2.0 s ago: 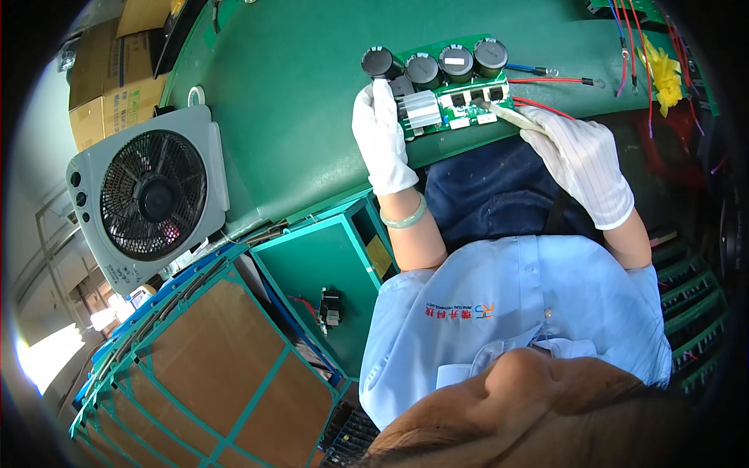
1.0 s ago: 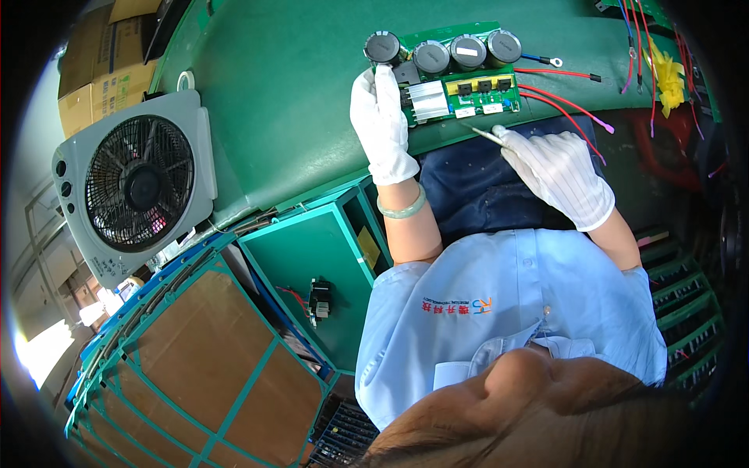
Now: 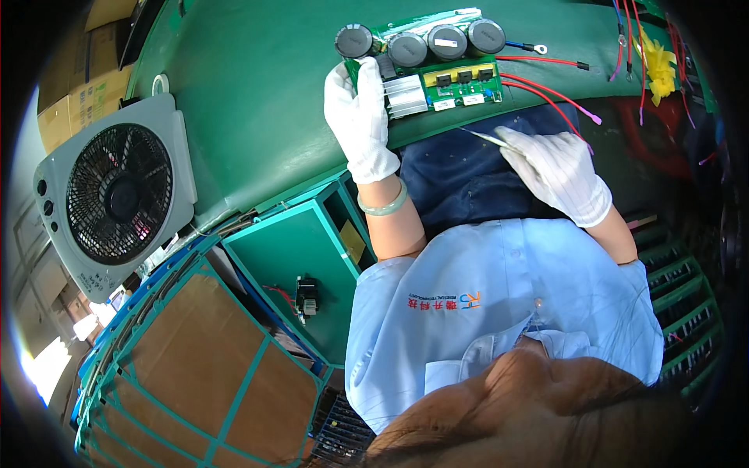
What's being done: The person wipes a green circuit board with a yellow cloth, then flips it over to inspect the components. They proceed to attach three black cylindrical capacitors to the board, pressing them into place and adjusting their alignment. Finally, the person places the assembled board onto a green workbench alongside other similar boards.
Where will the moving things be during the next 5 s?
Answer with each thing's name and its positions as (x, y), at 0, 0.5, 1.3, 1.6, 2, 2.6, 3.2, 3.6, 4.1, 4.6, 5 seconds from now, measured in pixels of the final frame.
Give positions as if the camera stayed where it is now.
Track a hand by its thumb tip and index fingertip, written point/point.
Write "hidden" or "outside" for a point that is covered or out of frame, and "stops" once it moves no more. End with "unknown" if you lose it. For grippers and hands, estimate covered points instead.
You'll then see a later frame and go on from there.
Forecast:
metal tweezers: (494, 140) (492, 139) (505, 100) (502, 100) (500, 97) (497, 99) (501, 97) stops
left hand: (364, 60)/(357, 60) (366, 74)/(343, 71) (370, 76)/(346, 71) (372, 75)/(349, 71) (373, 74)/(349, 70) (374, 75)/(350, 71) (372, 78)/(349, 72) (363, 74)/(346, 69) (371, 78)/(348, 71) stops
right hand: (512, 152)/(512, 135) (506, 151)/(497, 125) (526, 115)/(514, 86) (534, 116)/(508, 84) (534, 115)/(506, 85) (530, 115)/(502, 87) (534, 114)/(507, 84) (538, 116)/(509, 84) (539, 113)/(509, 83) stops

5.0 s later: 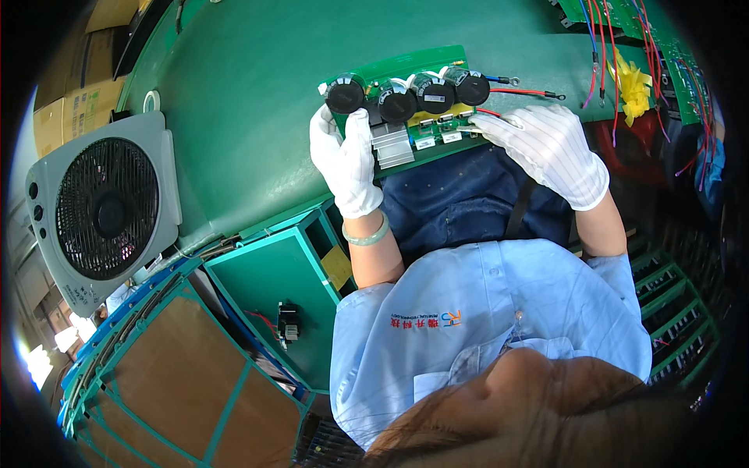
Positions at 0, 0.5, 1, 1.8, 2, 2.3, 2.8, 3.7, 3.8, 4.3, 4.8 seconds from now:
metal tweezers: (479, 130) (480, 126) (479, 130) (480, 130) (485, 134) (488, 131) (498, 124) (496, 123) (496, 124) (498, 119) (575, 131)
right hand: (509, 141)/(482, 117) (510, 137)/(486, 115) (508, 141)/(481, 119) (507, 144)/(482, 118) (509, 143)/(487, 119) (514, 141)/(488, 115) (519, 136)/(504, 111) (526, 136)/(500, 109) (525, 135)/(499, 110) (528, 130)/(503, 107) (573, 142)/(568, 112)

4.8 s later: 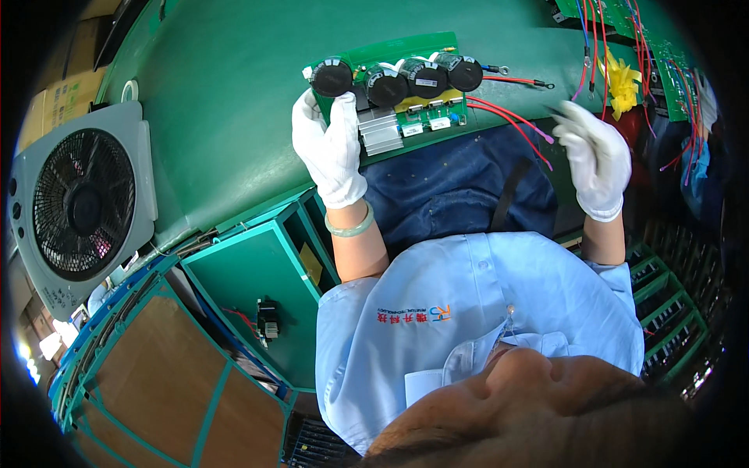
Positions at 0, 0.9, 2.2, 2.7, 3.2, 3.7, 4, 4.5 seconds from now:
green circuit board with four black capacitors: (399, 94) (392, 98) (517, 116) (371, 54) (318, 62) (382, 76) (389, 77) (383, 88)
metal tweezers: (566, 121) (571, 130) (593, 149) (526, 169) (454, 192) (464, 217) (479, 193) (463, 142)
strip of yellow tape: (428, 101) (426, 109) hidden (407, 59) (340, 55) (413, 79) (418, 82) hidden
left hand: (345, 92)/(322, 87) (340, 104)/(313, 93) (486, 128)/(455, 46) (302, 69)/(291, 64) (298, 101)/(293, 91) (322, 80)/(313, 74) (331, 79)/(316, 77) (337, 95)/(315, 87)
right hand: (565, 132)/(560, 103) (564, 127)/(567, 115) (570, 136)/(569, 115) (534, 163)/(526, 138) (457, 190)/(423, 161) (466, 214)/(429, 202) (470, 192)/(444, 175) (460, 130)/(427, 123)

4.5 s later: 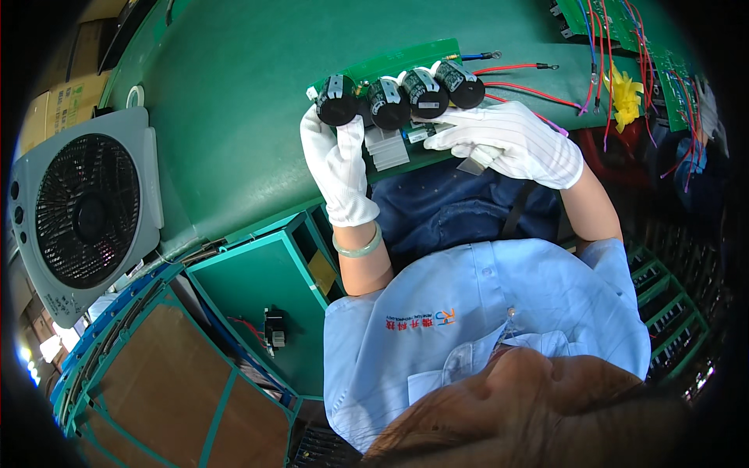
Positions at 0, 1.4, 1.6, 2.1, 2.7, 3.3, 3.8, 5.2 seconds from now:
metal tweezers: (476, 158) (499, 191) (506, 168) (493, 111) (495, 98) (492, 85) (490, 86) (655, 121)
strip of yellow tape: hidden hidden hidden hidden hidden (427, 112) (427, 113) (652, 105)
right hand: (473, 146)/(442, 140) (492, 172)/(469, 155) (500, 161)/(486, 139) (517, 117)/(499, 96) (498, 106)/(499, 97) (490, 92)/(489, 83) (473, 97)/(489, 85) (659, 125)/(647, 132)

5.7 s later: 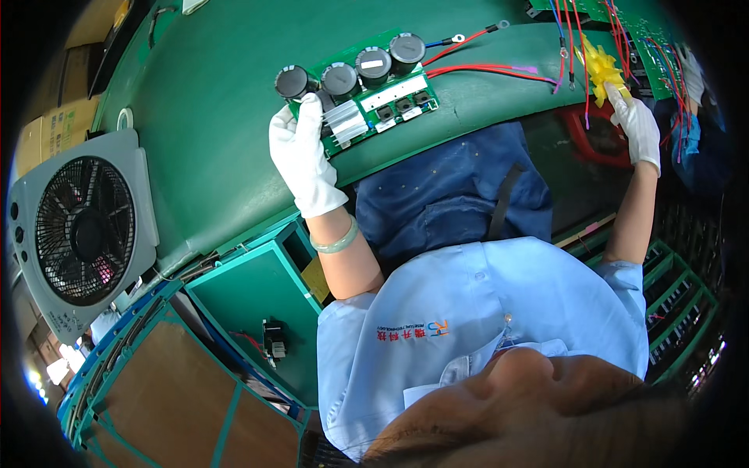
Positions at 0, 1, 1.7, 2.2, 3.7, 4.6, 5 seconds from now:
metal tweezers: (621, 94) hidden (431, 107) (404, 51) (463, 12) (539, 11) hidden
green circuit board with four black capacitors: (573, 7) (573, 7) (573, 7) (573, 7) (573, 7) outside outside
left hand: (308, 97)/(298, 102) (328, 124)/(290, 117) (326, 103)/(307, 104) (299, 89)/(306, 96) (287, 97)/(298, 101) (292, 107)/(300, 103) (296, 105)/(304, 101)
right hand: (608, 87)/(621, 113) (546, 144)/(548, 133) (418, 120)/(388, 41) (391, 76)/(370, 37) (435, 26)/(426, 22) (536, 16)/outside (585, 7)/outside

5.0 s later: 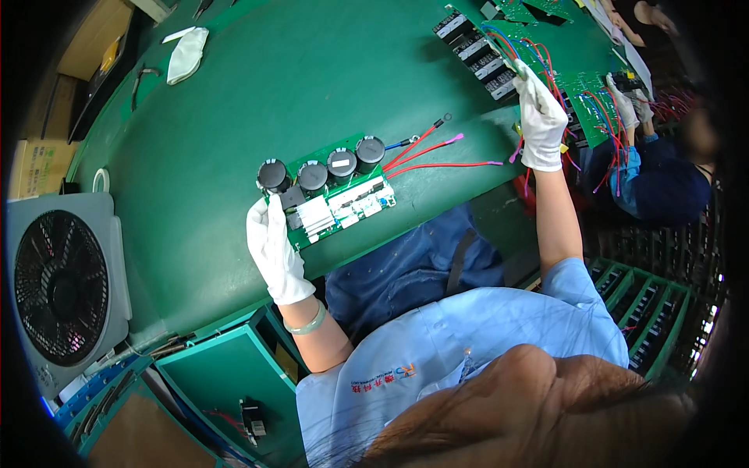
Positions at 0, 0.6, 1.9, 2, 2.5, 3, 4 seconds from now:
metal tweezers: hidden hidden hidden hidden (532, 111) (511, 88) (492, 144)
green circuit board with four black capacitors: (501, 56) (507, 59) (506, 71) (506, 67) (500, 82) (515, 49) (470, 65)
right hand: (523, 81)/(522, 67) (529, 86)/(524, 85) (522, 74)/(539, 59) (528, 75)/(542, 64) (529, 93)/(544, 78) (516, 81)/(522, 52) (499, 130)/(476, 107)

